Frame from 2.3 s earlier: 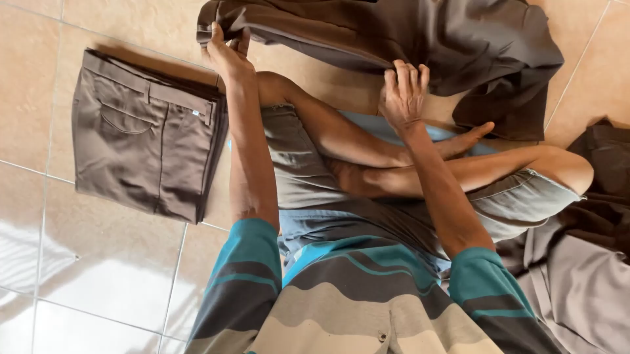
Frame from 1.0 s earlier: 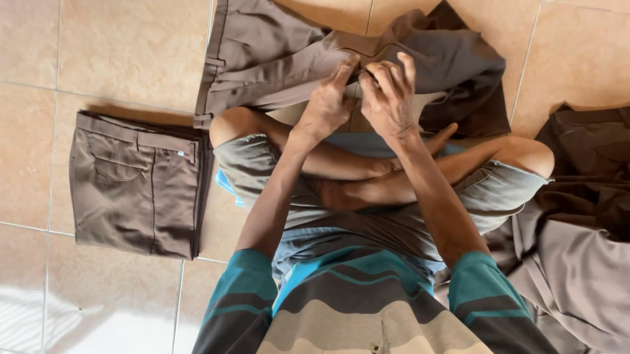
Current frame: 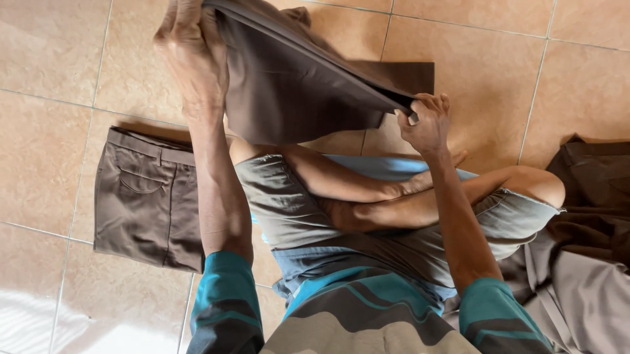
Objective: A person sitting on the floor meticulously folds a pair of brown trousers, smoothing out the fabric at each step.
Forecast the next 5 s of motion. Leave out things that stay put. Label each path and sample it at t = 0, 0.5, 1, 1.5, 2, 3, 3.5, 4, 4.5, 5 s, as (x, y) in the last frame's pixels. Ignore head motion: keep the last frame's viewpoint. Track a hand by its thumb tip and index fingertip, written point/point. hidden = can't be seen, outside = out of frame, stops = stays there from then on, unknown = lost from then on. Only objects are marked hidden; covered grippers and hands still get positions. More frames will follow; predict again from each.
brown trousers: (300, 79) (368, 41) (336, 83) (322, 81) (314, 75) (317, 81) (296, 72) (304, 71) (304, 73) (310, 83)
left hand: (198, 6)/outside (211, 5)/(214, 11) (243, 105)/(240, 91) (299, 120)/(283, 82) (332, 96)/(334, 90) (322, 116)/(317, 97) (305, 106)/(291, 90) (368, 123)/(380, 103) (366, 144)/(376, 121) (360, 145)/(362, 121)
right hand: (397, 112)/(409, 113) (554, 72)/(557, 63) (391, 142)/(398, 132) (422, 134)/(439, 126) (358, 102)/(361, 91) (383, 137)/(401, 137) (387, 121)/(393, 101) (418, 102)/(410, 104) (423, 98)/(430, 90) (426, 115)/(439, 112)

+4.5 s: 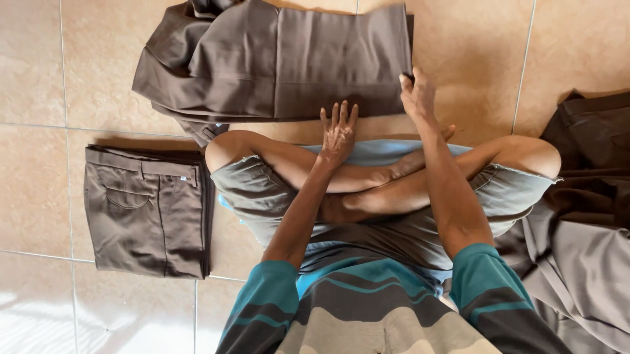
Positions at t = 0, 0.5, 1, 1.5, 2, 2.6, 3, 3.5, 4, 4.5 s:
brown trousers: (274, 64) (283, 73) (288, 71) (305, 64) (301, 69) (300, 65) (298, 60) (302, 61) (298, 62) (299, 69)
left hand: (350, 131)/(356, 106) (344, 132)/(343, 108) (290, 118)/(281, 100) (279, 99)/(258, 74) (273, 113)/(271, 102) (284, 116)/(286, 111) (245, 84)/(240, 72) (232, 60)/(216, 49) (211, 67)/(204, 59) (293, 109)/(296, 108)
right hand: (404, 74)/(411, 64) (411, 91)/(425, 86) (434, 86)/(440, 85) (451, 86)/(460, 86) (450, 84)/(450, 89) (449, 85)/(451, 85) (448, 84)/(450, 85) (448, 88)/(450, 88) (444, 87)/(449, 92) (453, 85)/(452, 91)

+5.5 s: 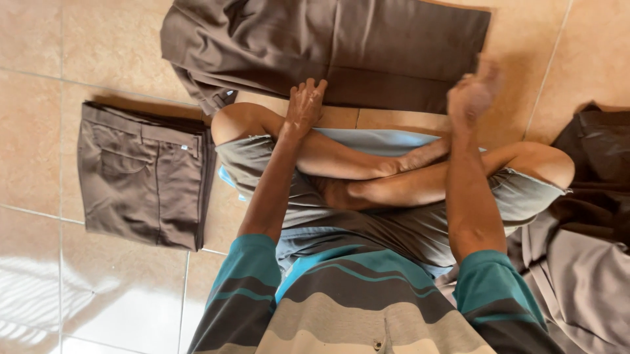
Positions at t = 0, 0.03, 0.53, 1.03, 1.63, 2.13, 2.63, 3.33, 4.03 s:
brown trousers: (320, 54) (321, 53) (315, 45) (279, 41) (309, 40) (351, 38) (340, 38) (314, 39) (317, 42)
left hand: (319, 112)/(321, 89) (320, 110)/(322, 89) (323, 106)/(324, 84) (326, 105)/(327, 90) (330, 108)/(330, 90) (332, 107)/(329, 95) (345, 61)/(342, 64) (295, 77)/(287, 75) (368, 100)/(354, 56)
right hand: (471, 73)/(472, 78) (461, 77)/(463, 76) (460, 73)/(467, 73) (376, 37)/(381, 37) (439, 63)/(446, 66) (426, 74)/(450, 65) (383, 74)/(382, 61) (420, 63)/(430, 64) (444, 56)/(449, 56)

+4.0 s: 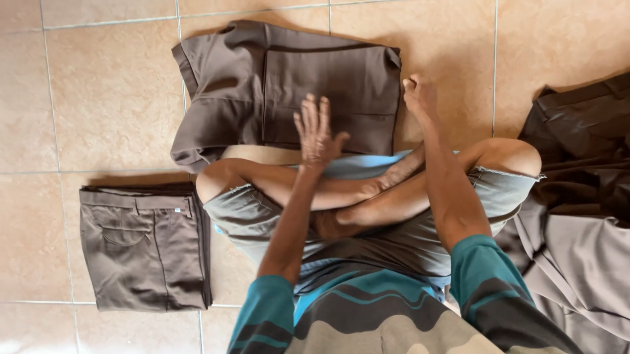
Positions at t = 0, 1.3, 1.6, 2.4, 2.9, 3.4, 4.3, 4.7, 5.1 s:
brown trousers: (285, 93) (285, 89) (289, 91) (287, 89) (316, 85) (313, 82) (302, 76) stops
left hand: (342, 135)/(320, 101) (362, 141)/(335, 108) (364, 140)/(338, 107) (365, 141)/(340, 106) (332, 125)/(328, 125) (299, 136)/(274, 106) (391, 131)/(391, 104) (390, 139)/(394, 113) (392, 147)/(393, 125)
right hand: (404, 81)/(409, 79) (421, 39)/(418, 34) (410, 46)/(407, 48) (388, 103)/(404, 93) (451, 81)/(487, 61) (384, 109)/(392, 84) (397, 71)/(409, 78) (413, 44)/(419, 57) (418, 63)/(413, 59)

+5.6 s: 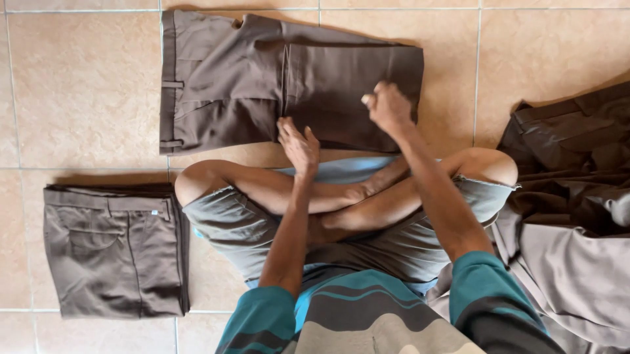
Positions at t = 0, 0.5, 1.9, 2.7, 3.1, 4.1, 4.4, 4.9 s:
brown trousers: (285, 87) (286, 91) (249, 104) (264, 96) (263, 94) (255, 101) (257, 100) (263, 98)
left hand: (312, 128)/(292, 116) (294, 116)/(285, 119) (298, 130)/(311, 124) (313, 148)/(308, 156) (304, 144)/(300, 155) (291, 157)/(281, 165) (296, 155)/(293, 156) (301, 155)/(296, 155)
right hand: (372, 97)/(380, 88) (402, 103)/(423, 97) (263, 91)/(267, 81) (342, 108)/(347, 109) (330, 95)/(323, 87) (357, 39)/(357, 43) (326, 86)/(344, 90) (340, 41)/(335, 40)

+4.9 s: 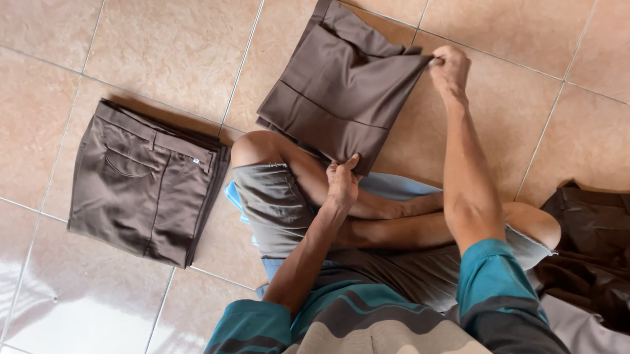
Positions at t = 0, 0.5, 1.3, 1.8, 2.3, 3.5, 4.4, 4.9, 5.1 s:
brown trousers: (341, 88) (348, 89) (355, 79) (364, 78) (373, 77) (391, 91) (385, 88) (390, 87) (387, 95)
left hand: (358, 154)/(350, 153) (380, 159)/(366, 167) (306, 85)/(289, 71) unknown
right hand: (434, 62)/(430, 59) (416, 97)/(424, 99) (368, 125)/(390, 106) (508, 62)/(465, 26) (390, 140)/(373, 149) (446, 132)/(463, 128) (353, 147)/(372, 124) (355, 148)/(375, 125) (359, 152)/(375, 128)

